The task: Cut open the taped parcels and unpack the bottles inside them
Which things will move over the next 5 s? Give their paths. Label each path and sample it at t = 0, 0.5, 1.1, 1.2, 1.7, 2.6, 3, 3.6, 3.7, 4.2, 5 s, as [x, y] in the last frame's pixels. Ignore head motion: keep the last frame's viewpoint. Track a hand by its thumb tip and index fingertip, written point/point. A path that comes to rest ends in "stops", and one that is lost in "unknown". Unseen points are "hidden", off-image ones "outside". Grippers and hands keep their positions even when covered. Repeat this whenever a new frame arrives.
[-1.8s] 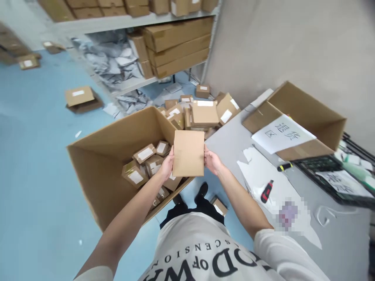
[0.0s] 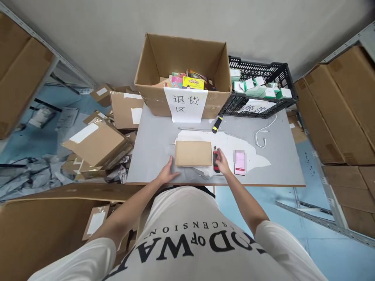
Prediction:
left hand: [176, 170]/[173, 158] [178, 164]/[179, 160] [176, 158]/[176, 155] [177, 160]/[176, 154] [175, 160]/[175, 154] [176, 167]/[177, 162] [173, 157]/[174, 154] [177, 159]/[175, 152] [173, 158]/[172, 153] [178, 168]/[177, 159] [171, 154]/[171, 147]
right hand: [213, 159]/[217, 146] [204, 165]/[206, 157] [206, 158]/[207, 161] [206, 158]/[207, 160] [206, 157]/[208, 159] [206, 168]/[205, 163] [208, 159]/[209, 163] [207, 155]/[208, 159] [211, 157]/[208, 158] [205, 171]/[206, 160] [209, 152]/[207, 152]

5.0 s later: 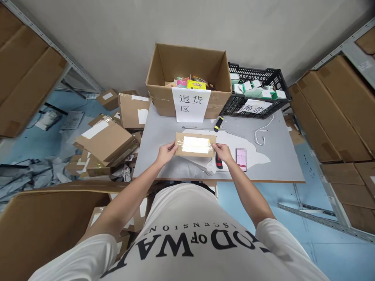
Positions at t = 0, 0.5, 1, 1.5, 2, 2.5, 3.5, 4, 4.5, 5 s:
red and black utility knife: [219, 159] [219, 159] [219, 159] [220, 150] [225, 147] [217, 143] [160, 136] [164, 136] [171, 134] [176, 135]
left hand: [179, 147]/[177, 142] [178, 151]/[177, 148] [178, 151]/[175, 147] [187, 162]/[188, 152] [189, 167]/[192, 157] [190, 168]/[195, 157] [185, 169]/[189, 157] stops
right hand: [213, 145]/[211, 146] [208, 149]/[207, 152] [216, 146]/[213, 149] [214, 160]/[218, 156] [223, 158]/[224, 154] [221, 159]/[222, 150] [195, 151]/[185, 147] [194, 150]/[183, 147] [192, 149]/[184, 147] [193, 148]/[186, 148]

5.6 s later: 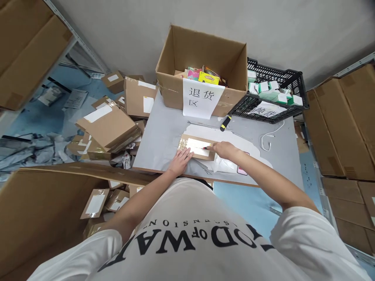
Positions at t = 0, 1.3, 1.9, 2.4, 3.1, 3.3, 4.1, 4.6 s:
red and black utility knife: [212, 148] [225, 163] [223, 159] [225, 158] [222, 164] [222, 166] [225, 169] [219, 157]
left hand: [185, 165]/[193, 154] [189, 159]/[193, 136] [189, 159]/[191, 135] [191, 157]/[191, 135] [191, 158]/[192, 135] [191, 158]/[192, 135] [191, 160]/[191, 136] [181, 130]/[185, 134]
right hand: [218, 150]/[207, 149] [226, 167]/[227, 159] [225, 163]/[225, 154] [226, 161]/[225, 152] [224, 168]/[224, 159] [223, 169]/[223, 161] [225, 174]/[229, 165] [220, 157]/[218, 156]

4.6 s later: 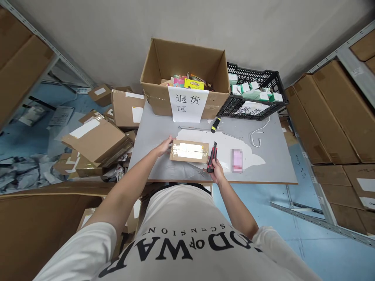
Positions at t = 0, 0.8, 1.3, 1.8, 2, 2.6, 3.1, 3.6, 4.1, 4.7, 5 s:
red and black utility knife: [212, 158] [202, 129] [197, 128] [207, 149] [207, 150] [194, 135] [189, 126] [218, 149] [216, 151] [216, 152] [216, 158]
left hand: [171, 135]/[177, 138] [167, 156]/[173, 153] [171, 158]/[176, 158] [172, 146]/[182, 147] [173, 147]/[182, 147] [182, 162]/[180, 154] [193, 167]/[191, 159] [185, 160]/[177, 137] stops
right hand: [213, 158]/[211, 157] [205, 130]/[207, 131] [199, 131]/[200, 130] [205, 154]/[205, 152] [205, 155]/[204, 153] [200, 140]/[199, 137] [193, 133]/[194, 131] [217, 156]/[216, 153] [216, 158]/[213, 153] [218, 161]/[215, 156] [217, 169]/[214, 163]

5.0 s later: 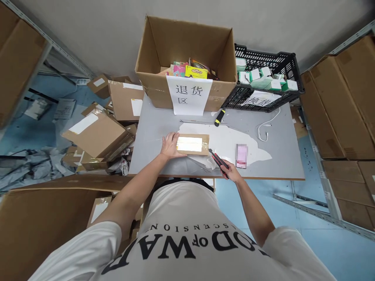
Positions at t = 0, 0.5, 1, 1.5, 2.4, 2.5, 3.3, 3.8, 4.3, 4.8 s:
red and black utility knife: [219, 162] [221, 170] [219, 152] [216, 152] [214, 159] stops
left hand: [185, 155]/[180, 134] [186, 157]/[179, 134] [183, 158]/[183, 143] [184, 165]/[185, 151] [186, 169]/[186, 151] [186, 169]/[186, 152] [185, 170]/[186, 152] [182, 160]/[181, 146] [173, 157]/[175, 136] [173, 154]/[175, 137]
right hand: [220, 167]/[217, 161] [223, 171]/[219, 164] [218, 155]/[222, 149] [214, 157]/[218, 150] [190, 146]/[188, 136] [190, 145]/[187, 136] [191, 127]/[196, 126] [196, 127]/[197, 121] [184, 155]/[186, 145] [189, 166]/[182, 158]

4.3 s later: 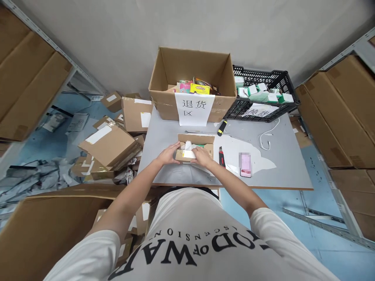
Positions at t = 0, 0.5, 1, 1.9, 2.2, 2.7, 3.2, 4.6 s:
crumpled white packing paper: [190, 146] [190, 146] [190, 146] [190, 146] [190, 146] [190, 146] [188, 154] [156, 161]
left hand: [180, 164]/[181, 145] [179, 162]/[181, 146] [184, 159]/[184, 147] [179, 158]/[184, 149] [185, 166]/[177, 148] [186, 169]/[177, 149] [186, 160]/[187, 147] [151, 160]/[136, 157]
right hand: [190, 163]/[192, 153] [194, 174]/[188, 165] [195, 169]/[191, 164] [207, 161]/[213, 152] [205, 169]/[215, 152] [206, 166]/[217, 151] [191, 156]/[191, 148] [211, 156]/[207, 152]

